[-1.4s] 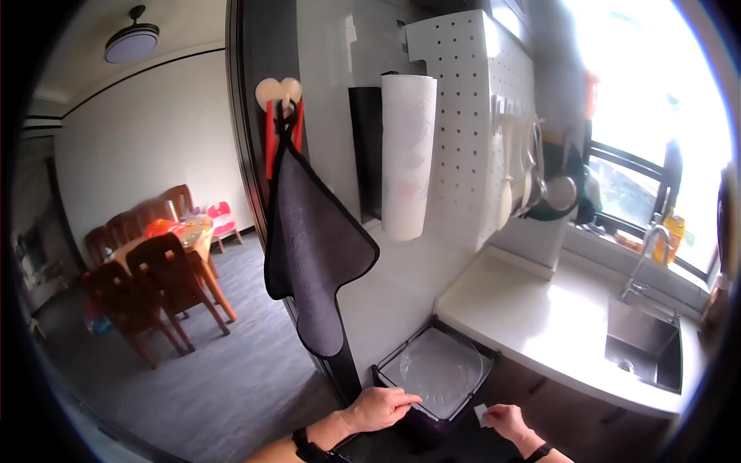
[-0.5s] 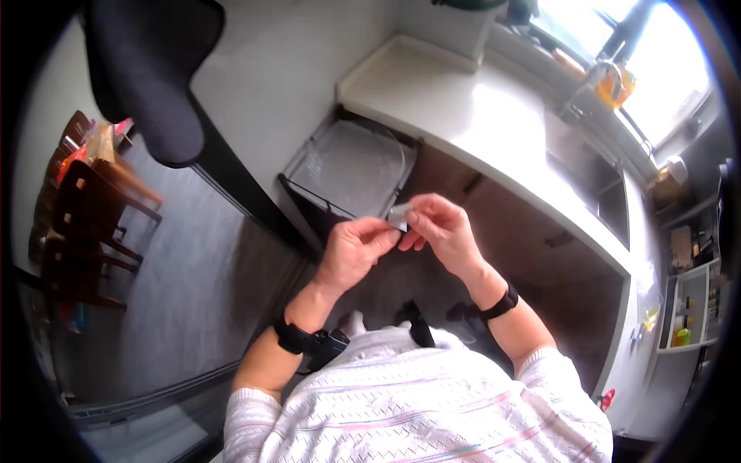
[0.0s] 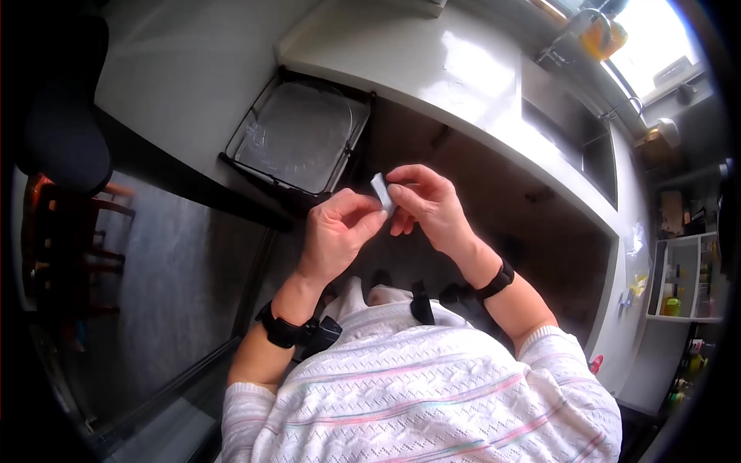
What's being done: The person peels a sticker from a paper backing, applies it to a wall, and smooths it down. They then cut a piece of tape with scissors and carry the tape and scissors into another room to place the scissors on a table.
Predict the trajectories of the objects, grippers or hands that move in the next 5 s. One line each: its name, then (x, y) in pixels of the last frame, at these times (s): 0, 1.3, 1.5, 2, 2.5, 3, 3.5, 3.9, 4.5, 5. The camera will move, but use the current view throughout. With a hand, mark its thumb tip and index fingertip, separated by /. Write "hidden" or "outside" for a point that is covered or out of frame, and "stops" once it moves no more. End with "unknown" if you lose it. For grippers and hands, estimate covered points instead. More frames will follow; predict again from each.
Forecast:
small white paper backing: (381, 192) (335, 224) (334, 225) (345, 215) (342, 225) (360, 230) (416, 260) (472, 314) (515, 355) (585, 359)
left hand: (380, 212)/(379, 208) (320, 223)/(324, 215) (322, 228)/(325, 217) (335, 220)/(328, 200) (338, 215)/(343, 203) (344, 228)/(356, 217) (413, 250)/(414, 246) (463, 298)/(467, 293) (518, 351)/(521, 351) (588, 358)/(589, 356)
right hand: (394, 184)/(389, 178) (360, 239)/(354, 230) (354, 235)/(348, 232) (347, 220)/(359, 215) (350, 215)/(345, 211) (363, 232)/(361, 223) (420, 256)/(413, 249) (464, 301)/(463, 303) (517, 358)/(516, 358) (584, 361)/(584, 358)

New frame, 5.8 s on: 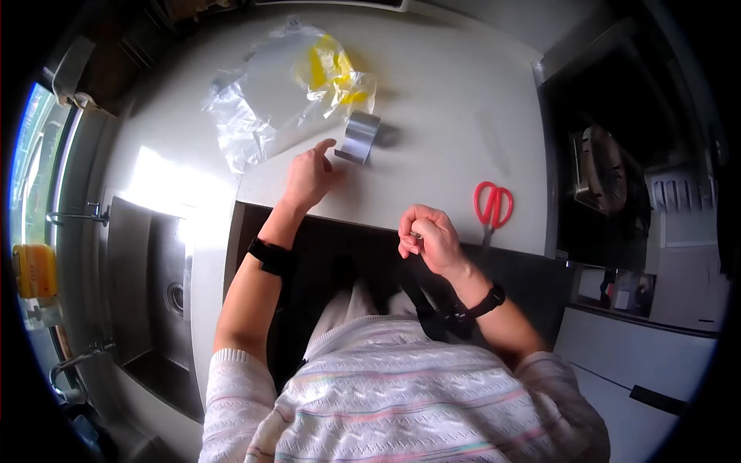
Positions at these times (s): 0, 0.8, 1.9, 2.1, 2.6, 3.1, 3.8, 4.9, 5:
roll of silver tape: (360, 137) (363, 118) (451, 198) (470, 208) (505, 230) (485, 232) (447, 228) (497, 192) (498, 194)
clear plastic film scrap: (492, 139) (492, 139) (492, 139) (492, 139) (492, 139) (492, 139) (475, 133) (531, 185) (528, 194)
left hand: (338, 170)/(334, 143) (358, 141)/(354, 142) (446, 212)/(447, 203) (468, 222)/(470, 212) (506, 250)/(507, 237) (489, 251)/(484, 240) (455, 245)/(441, 239) (493, 199)/(494, 192) (494, 199)/(496, 193)
right hand: (412, 227)/(407, 232) (374, 138)/(371, 136) (461, 211)/(453, 213) (478, 225)/(471, 225) (516, 247)/(509, 249) (546, 197)/(543, 213) (484, 119)/(485, 114) (550, 196)/(554, 198) (549, 201)/(554, 202)

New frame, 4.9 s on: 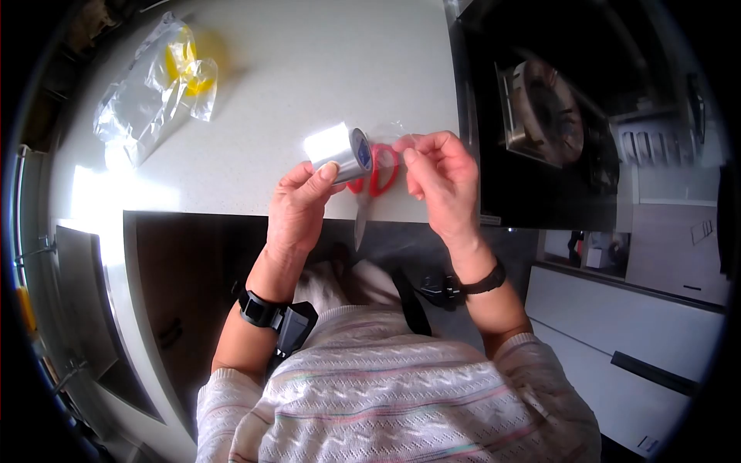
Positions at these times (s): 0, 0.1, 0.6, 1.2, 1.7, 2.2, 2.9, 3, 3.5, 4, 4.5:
roll of silver tape: (343, 154) (342, 156) (361, 156) (371, 165) (385, 163) (392, 176) (332, 197) (325, 193) (292, 192) (247, 294) (338, 438)
clear plastic film scrap: (390, 137) (388, 150) (399, 161) (402, 175) (390, 167) (396, 183) (415, 180) (402, 193) (333, 238) (276, 332) (370, 434)
red-handled scissors: (368, 188) (368, 188) (368, 188) (368, 188) (368, 188) (368, 188) (368, 188) (368, 188) (368, 188) (358, 190) (353, 263)
left hand: (325, 165)/(335, 155) (324, 165)/(335, 156) (350, 163)/(350, 172) (364, 176)/(362, 179) (379, 185)/(372, 179) (389, 198)/(379, 189) (317, 216)/(317, 200) (301, 211)/(314, 185) (253, 207)/(277, 190) (240, 310)/(242, 302) (341, 445)/(337, 441)
right hand: (410, 148)/(419, 149) (412, 156)/(421, 156) (412, 177)/(419, 176) (412, 173)/(405, 178) (398, 169)/(402, 174) (404, 175)/(408, 183) (429, 172)/(424, 177) (421, 184)/(415, 187) (352, 220)/(349, 224) (369, 171)/(348, 163) (368, 260)/(355, 251)

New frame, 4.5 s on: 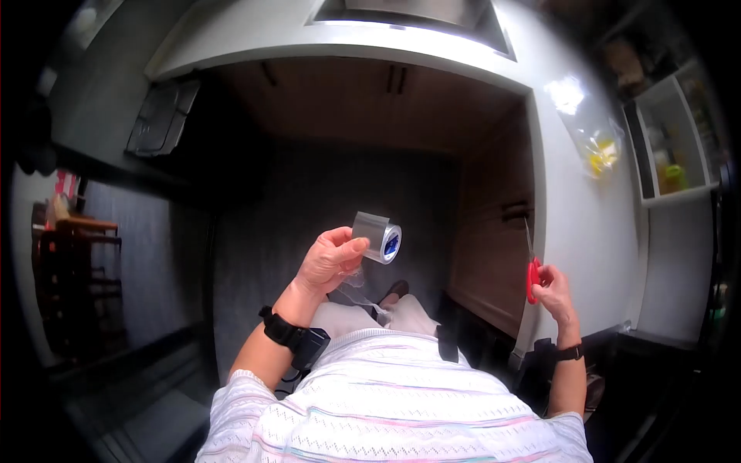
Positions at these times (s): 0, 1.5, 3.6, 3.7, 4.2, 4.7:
roll of silver tape: (379, 238) (96, 293) (103, 408) (100, 406) (90, 395) (86, 394)
red-handled scissors: (531, 271) (87, 260) (75, 373) (75, 372) (69, 362) (72, 370)
left hand: (361, 240)/(363, 236) (96, 298)/(98, 296) (103, 409)/(105, 410) (100, 409)/(101, 409) (90, 398)/(91, 399) (87, 397)/(87, 396)
right hand: (533, 282)/(535, 272) (86, 260)/(89, 261) (73, 373)/(76, 374) (74, 373)/(77, 374) (69, 363)/(70, 361) (72, 371)/(74, 370)

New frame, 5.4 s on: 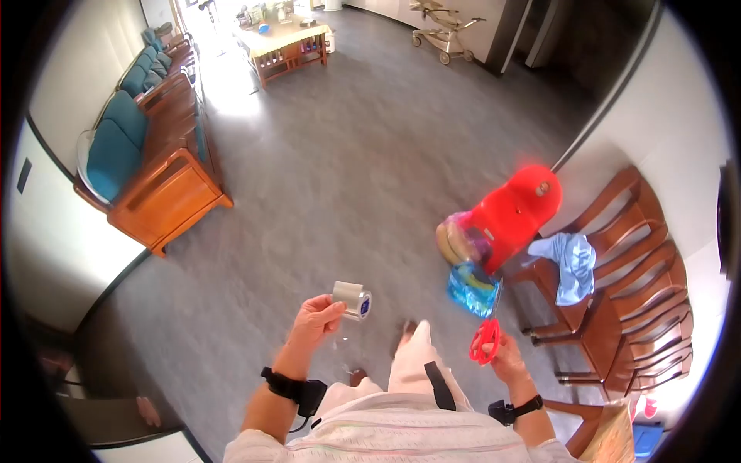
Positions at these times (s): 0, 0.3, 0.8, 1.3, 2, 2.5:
roll of silver tape: (352, 301) (355, 202) (311, 112) (340, 48) (310, 20) (307, 15)
clear plastic film scrap: (340, 343) (351, 235) (316, 133) (340, 55) hidden hidden
red-handled scissors: (486, 338) (478, 202) (400, 92) (399, 51) (345, 16) (327, 14)
left hand: (339, 301)/(340, 305) (351, 203)/(352, 205) (305, 111)/(305, 114) (337, 47)/(336, 49) (308, 20)/(308, 21) (305, 15)/(305, 16)
right hand: (485, 344)/(481, 330) (479, 204)/(473, 200) (400, 91)/(396, 94) (397, 49)/(397, 53) (345, 16)/(344, 18) (327, 13)/(326, 15)

